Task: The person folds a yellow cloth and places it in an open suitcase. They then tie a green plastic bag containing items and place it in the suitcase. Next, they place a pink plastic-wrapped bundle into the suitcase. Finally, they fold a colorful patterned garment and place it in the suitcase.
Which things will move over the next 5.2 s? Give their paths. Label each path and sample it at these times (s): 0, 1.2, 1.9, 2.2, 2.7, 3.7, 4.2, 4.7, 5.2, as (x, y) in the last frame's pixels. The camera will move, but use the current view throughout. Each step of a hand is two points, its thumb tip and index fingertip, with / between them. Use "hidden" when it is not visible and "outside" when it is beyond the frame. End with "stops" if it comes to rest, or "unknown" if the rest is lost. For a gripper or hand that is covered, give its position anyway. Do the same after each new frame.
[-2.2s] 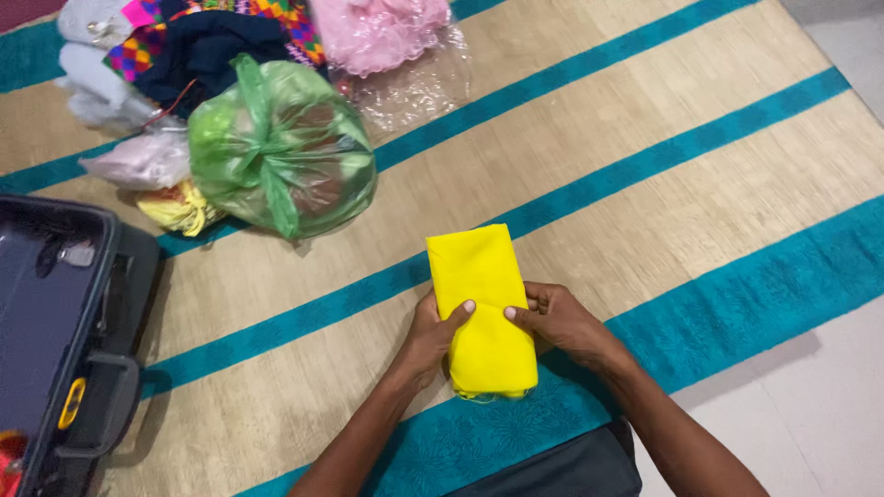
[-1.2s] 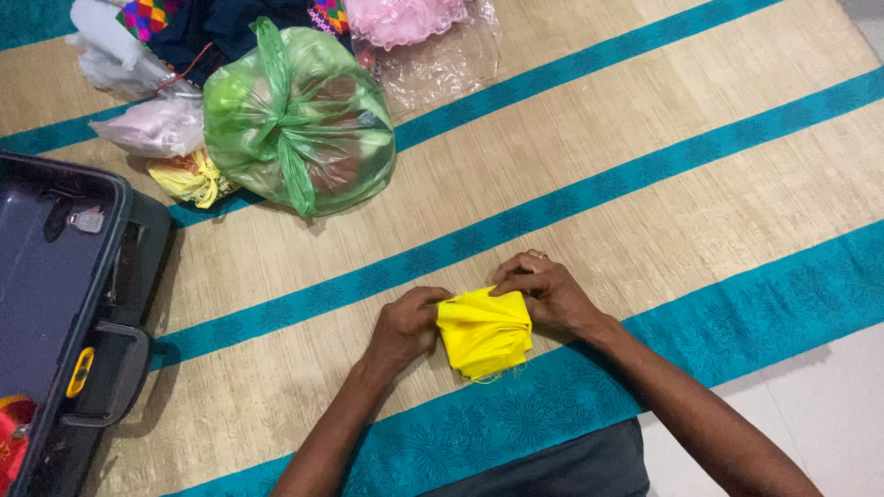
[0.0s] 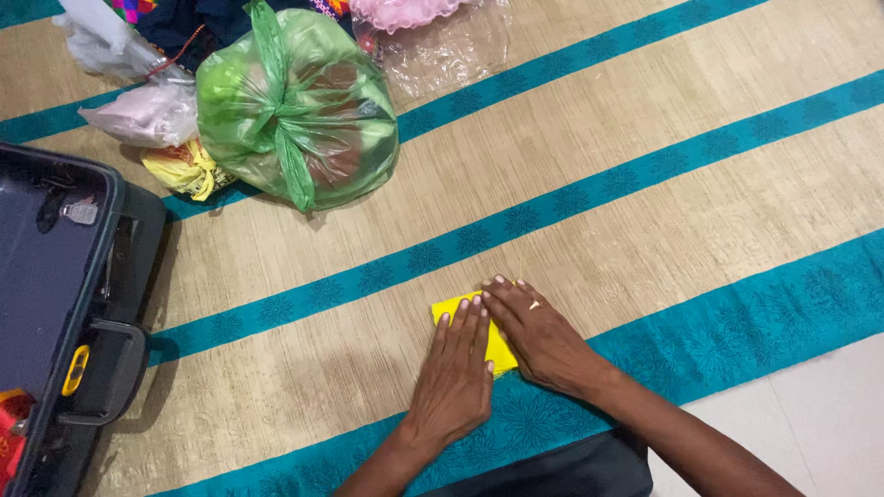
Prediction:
yellow cloth: (474, 333) (461, 354) (246, 377) (77, 380) (90, 332) (86, 357) (69, 361) (67, 364) (35, 378)
left hand: (493, 366)/(481, 311) (435, 383)/(414, 320) (211, 394)/(207, 371) (68, 398)/(44, 395) (70, 360)/(18, 352) (87, 383)/(59, 355) (85, 389)/(50, 353) (31, 388)/(29, 362) (153, 323)/(142, 301)
right hand: (504, 335)/(487, 293) (473, 344)/(478, 318) (237, 361)/(231, 326) (68, 379)/(59, 356) (98, 319)/(99, 288) (127, 346)/(67, 340) (103, 362)/(50, 347) outside (218, 228)/(221, 222)

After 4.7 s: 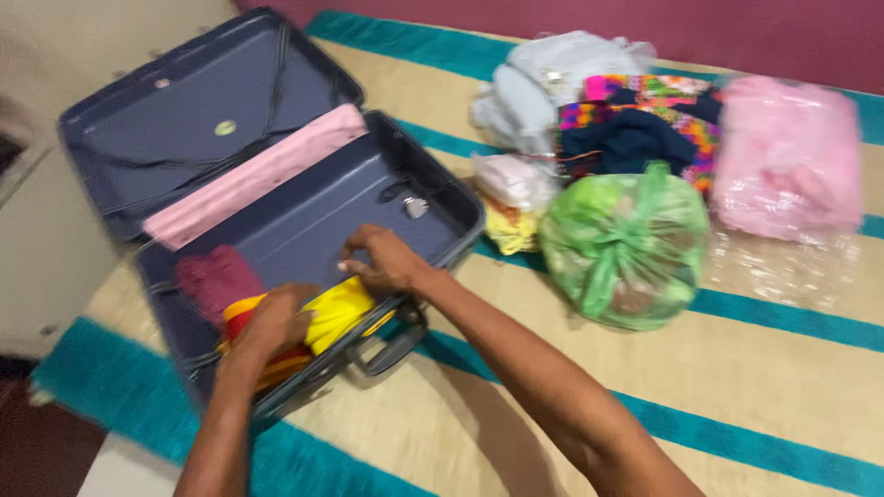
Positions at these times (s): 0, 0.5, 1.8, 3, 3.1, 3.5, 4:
green plastic bag of items: (624, 247) (624, 247) (720, 439) outside outside outside outside
left hand: (315, 316)/(322, 295) (468, 354)/(476, 335) (693, 455)/(724, 438) (619, 495)/(621, 491) outside (653, 438)/(659, 413) outside
right hand: (344, 270)/(348, 257) (556, 317)/(559, 313) (800, 496)/(791, 467) outside outside outside outside

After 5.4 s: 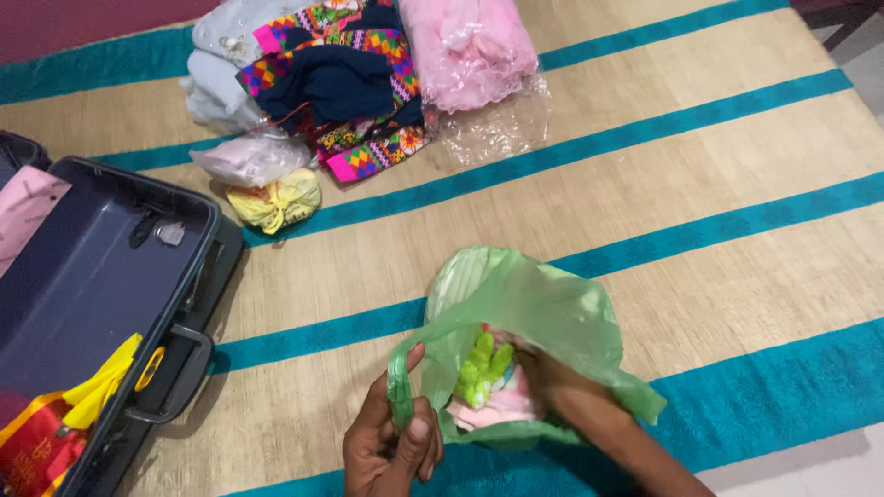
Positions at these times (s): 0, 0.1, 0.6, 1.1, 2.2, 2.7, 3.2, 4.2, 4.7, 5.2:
green plastic bag of items: (518, 345) (521, 343) (522, 350) (523, 350) (521, 358) (522, 356) (537, 347) (526, 351) (517, 353) (532, 339)
lime green knitted gloves: (482, 367) (481, 366) (483, 369) (505, 412) (518, 399) (497, 379) (598, 357) (518, 372) (473, 381) (499, 323)
left hand: (425, 407)/(417, 346) (423, 408)/(415, 346) (417, 404)/(410, 339) (421, 410)/(414, 344) (424, 405)/(419, 337) (431, 406)/(423, 335) (444, 417)/(437, 347) (467, 442)/(462, 363) (397, 396)/(406, 393) (319, 226)/(340, 248)
right hand: (504, 339)/(509, 323) (501, 372)/(498, 321) (466, 390)/(481, 335) (530, 448)/(513, 389) (530, 439)/(524, 374) (499, 408)/(502, 333) (589, 385)/(626, 344) (463, 380)/(470, 343) (585, 403)/(578, 359) outside

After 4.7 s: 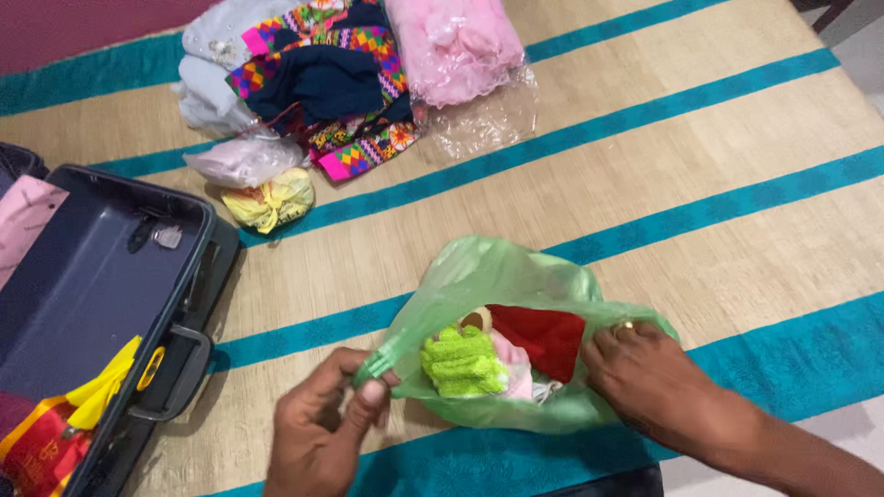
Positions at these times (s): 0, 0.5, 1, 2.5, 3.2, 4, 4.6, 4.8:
green plastic bag of items: (508, 335) (520, 319) (500, 333) (478, 331) (468, 318) (470, 319) (474, 329) (468, 330)
lime green knitted gloves: (463, 362) (487, 304) hidden hidden hidden hidden hidden hidden
left hand: (388, 378)/(398, 376) (300, 210)/(324, 232) (568, 347)/(597, 338) (442, 319)/(440, 318) (377, 261)/(377, 262) (414, 304)/(410, 261) (429, 320)/(407, 289) (416, 324)/(401, 304)
right hand: (579, 384)/(572, 341) outside/(688, 481) (640, 490)/(602, 457) (502, 351)/(476, 301) (569, 352)/(566, 358) (521, 296)/(507, 263) (500, 296)/(494, 267) (522, 287)/(507, 266)

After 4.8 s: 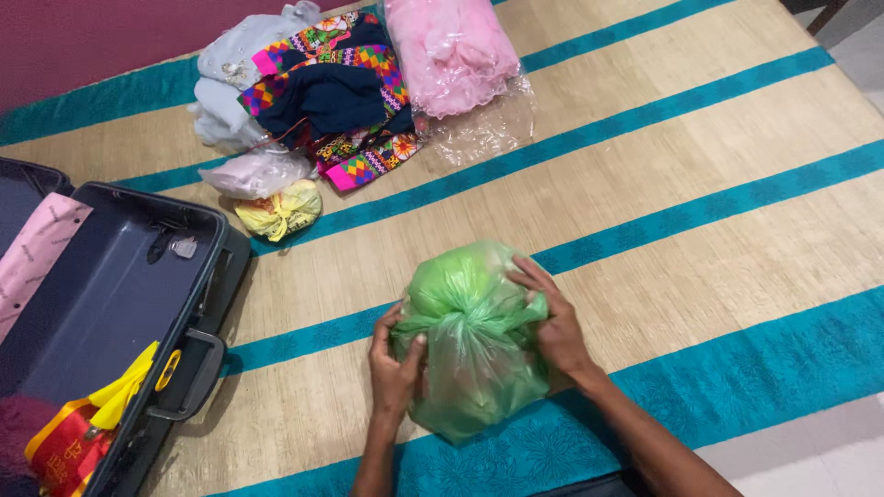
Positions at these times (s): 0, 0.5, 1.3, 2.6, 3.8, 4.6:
left hand: (422, 335)/(407, 316) (408, 330)/(418, 340) (485, 347)/(480, 334) (464, 360)/(461, 357) (409, 362)/(420, 346) (464, 363)/(400, 319)
right hand: (523, 295)/(508, 276) (578, 285)/(575, 309) (468, 344)/(458, 328) (503, 337)/(517, 336) (509, 360)/(511, 353) (519, 360)/(560, 284)

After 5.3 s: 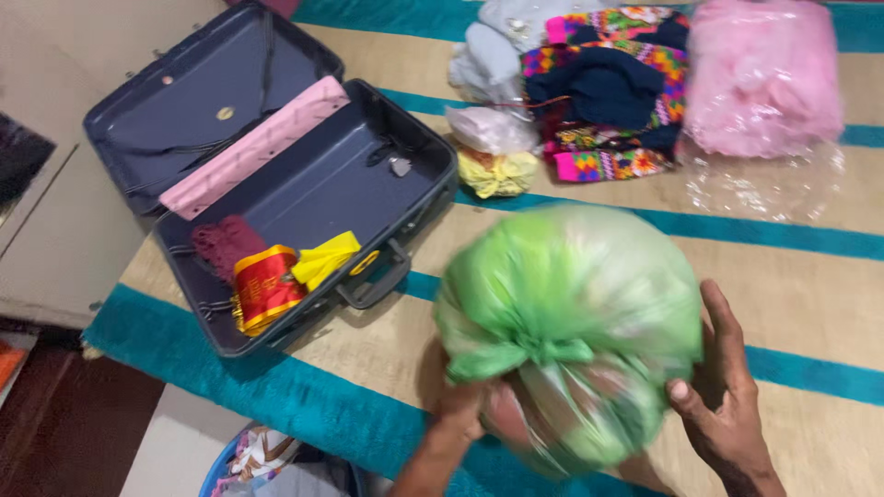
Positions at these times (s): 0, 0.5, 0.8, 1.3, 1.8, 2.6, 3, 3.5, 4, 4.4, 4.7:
green plastic bag of items: (569, 335) (291, 132) (326, 171) (338, 155) (349, 167) (334, 181) (359, 177) stops
pink plastic-wrapped bundle: (762, 79) (762, 79) (762, 79) (762, 79) (757, 85) (748, 95) (771, 218) (726, 362) (646, 400) (636, 408) (629, 404)
left hand: (518, 370)/(508, 334) (290, 164)/(282, 148) (323, 184)/(319, 180) (315, 185)/(251, 174) (354, 186)/(327, 148) (344, 209)/(310, 152) (368, 213)/(344, 197) (683, 279)/(658, 259) (585, 402)/(558, 362) (561, 424)/(513, 362) (714, 430)/(694, 350)
right hand: (670, 383)/(707, 286) (560, 321)/(569, 273) (582, 314)/(577, 293) (383, 184)/(371, 133) (375, 206)/(356, 146) (664, 174)/(710, 147) (769, 321)/(762, 301) outside (783, 483)/(818, 428) (840, 485)/(834, 424) (813, 445)/(836, 379)

